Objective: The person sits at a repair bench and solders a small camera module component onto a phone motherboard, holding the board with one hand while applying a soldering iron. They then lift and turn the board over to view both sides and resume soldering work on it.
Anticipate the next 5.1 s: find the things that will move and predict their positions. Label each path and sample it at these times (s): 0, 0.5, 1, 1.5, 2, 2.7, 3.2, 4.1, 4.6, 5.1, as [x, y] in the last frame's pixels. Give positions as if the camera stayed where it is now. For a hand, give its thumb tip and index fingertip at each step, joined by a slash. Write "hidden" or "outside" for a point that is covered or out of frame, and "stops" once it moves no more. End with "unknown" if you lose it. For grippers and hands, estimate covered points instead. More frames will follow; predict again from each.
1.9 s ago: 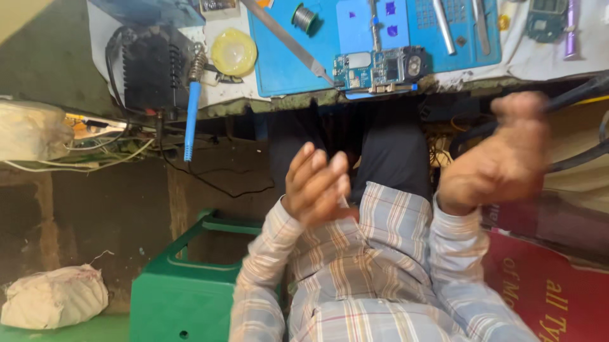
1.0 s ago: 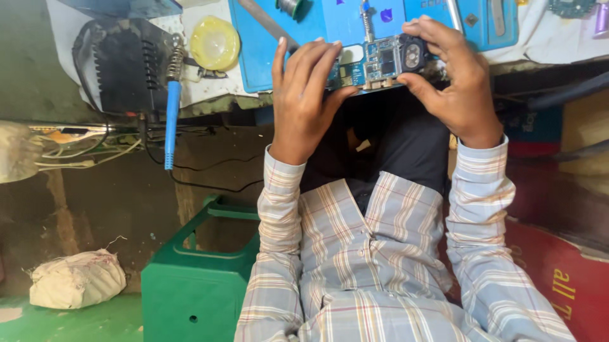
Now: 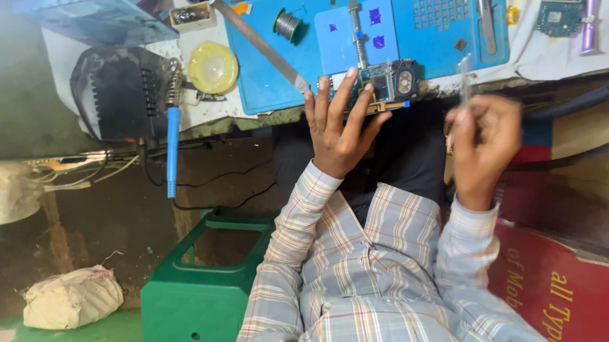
silver-handled precision knife: [465, 93] [427, 143] [426, 142] [429, 141] [433, 137] [425, 139] [414, 143] [408, 126] [395, 130] [386, 123]
left hand: [386, 108]/[370, 84] [387, 109]/[364, 69] [386, 112]/[363, 67] [384, 112]/[367, 68] [381, 112]/[368, 69] [389, 108]/[365, 73] [390, 108]/[367, 76] [386, 110]/[367, 80] stops
right hand: [463, 111]/[474, 104] [433, 161]/[437, 147] [434, 161]/[436, 145] [433, 155]/[436, 141] [439, 148]/[440, 137] [433, 151]/[433, 139] [426, 158]/[426, 141] [422, 142]/[423, 125] [408, 151]/[411, 126] [401, 143]/[402, 118]

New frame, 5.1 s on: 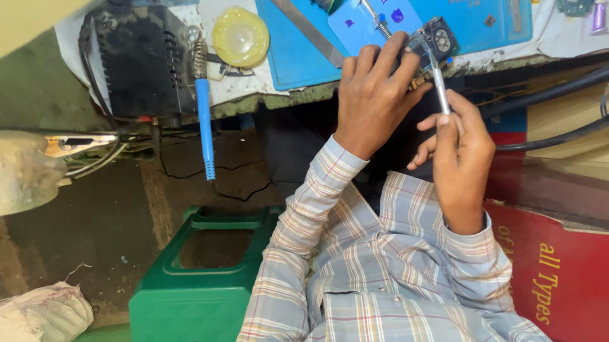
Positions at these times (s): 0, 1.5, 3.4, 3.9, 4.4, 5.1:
phone circuit board clamped in blue holder: [407, 46] [407, 44] [401, 57] [401, 57] [401, 57] [410, 57]
silver-handled precision knife: [442, 93] [425, 93] hidden [556, 130] [480, 130] [538, 105]
right hand: [443, 117]/[441, 93] [422, 113]/[427, 90] [458, 89]/[439, 95] [533, 159]/[533, 144] [463, 166]/[482, 112] [549, 101]/[525, 98]

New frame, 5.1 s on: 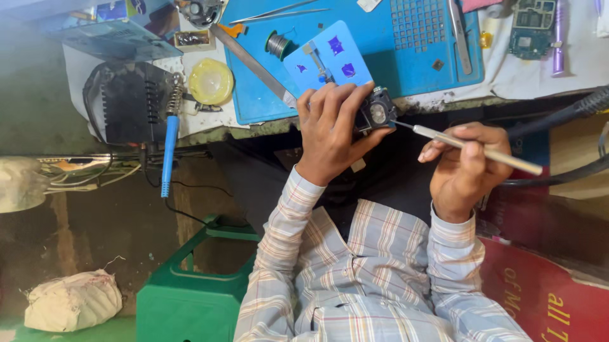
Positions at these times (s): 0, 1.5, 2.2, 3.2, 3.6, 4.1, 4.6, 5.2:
silver-handled precision knife: [471, 148] [477, 138] [475, 124] [471, 140] [476, 130] [473, 137] [467, 142] [450, 118]
left hand: [387, 129]/[364, 86] [385, 130]/[367, 79] [380, 136]/[373, 76] [380, 138]/[366, 88] [378, 141]/[366, 83] [378, 140]/[366, 83] [378, 141]/[359, 50] [379, 138]/[359, 45]
right hand: [476, 146]/[463, 140] [465, 139]/[463, 127] [468, 121]/[463, 115] [467, 134]/[464, 126] [474, 124]/[467, 120] [474, 129]/[463, 130] [452, 135]/[478, 128] [425, 113]/[444, 109]

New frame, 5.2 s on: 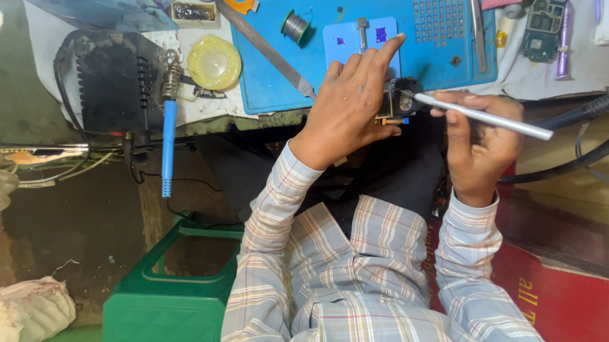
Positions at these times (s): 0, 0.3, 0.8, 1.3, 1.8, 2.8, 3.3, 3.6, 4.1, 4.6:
silver-handled precision knife: [479, 115] [452, 145] [421, 150] [459, 138] [464, 94] [452, 141] [461, 121] [449, 146] [437, 139] [430, 157]
left hand: [395, 134]/[397, 33] [394, 134]/[398, 41] [395, 132]/[399, 46] [395, 132]/[400, 50] [393, 126]/[397, 66] [391, 130]/[395, 77] [390, 130]/[395, 81] stops
right hand: [453, 109]/[471, 106] [431, 131]/[450, 127] [409, 141]/[423, 141] [432, 130]/[452, 126] [439, 98]/[444, 88] [429, 128]/[446, 123] [413, 103]/[420, 94] [407, 107]/[416, 101] [405, 105]/[408, 96] [409, 114]/[415, 111]

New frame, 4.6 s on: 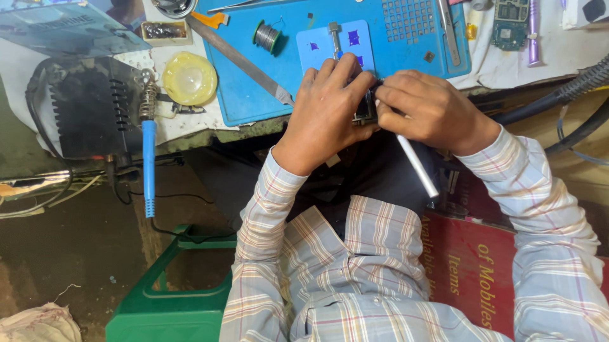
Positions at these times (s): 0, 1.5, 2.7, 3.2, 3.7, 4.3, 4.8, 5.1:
silver-handled precision knife: [411, 154] [440, 185] [468, 114] [445, 126] [418, 137] [458, 96] [437, 133] [445, 120]
left hand: [370, 128]/[368, 84] [382, 116]/[349, 82] [377, 115]/[355, 74] [378, 115]/[354, 73] [377, 111]/[355, 70] [376, 112]/[354, 71] stops
right hand: [387, 113]/[392, 110] [400, 145]/[401, 139] [400, 88]/[407, 85] [389, 99]/[402, 90] [377, 102]/[383, 93] [390, 84]/[397, 78] [385, 107]/[398, 99] [388, 100]/[400, 94]

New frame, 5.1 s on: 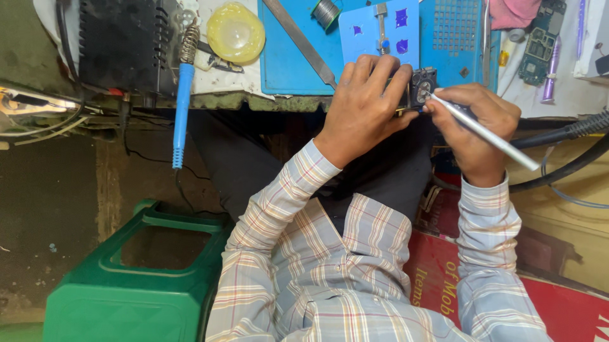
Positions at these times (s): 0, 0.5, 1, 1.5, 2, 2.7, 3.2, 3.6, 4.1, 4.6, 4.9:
silver-handled precision knife: [481, 130] [477, 133] [485, 125] [484, 122] [435, 148] [494, 105] [482, 119] [496, 99] [441, 147] [456, 141] [474, 127]
left hand: [408, 115]/[407, 67] [408, 116]/[407, 68] [407, 116]/[406, 69] [408, 112]/[405, 69] [408, 111]/[401, 77] [411, 114]/[402, 76] [410, 114]/[402, 74] [407, 119]/[404, 75] [402, 119]/[404, 75] [407, 120]/[403, 77] [417, 86]/[406, 65]
right hand: [430, 101]/[442, 99] [429, 102]/[441, 99] [432, 99]/[440, 94] [424, 98]/[435, 95] [413, 100]/[421, 96] [427, 88]/[438, 83] [429, 93]/[441, 87] [431, 93]/[442, 87] [414, 97]/[423, 96] [422, 106]/[435, 95] [457, 87]/[462, 80]

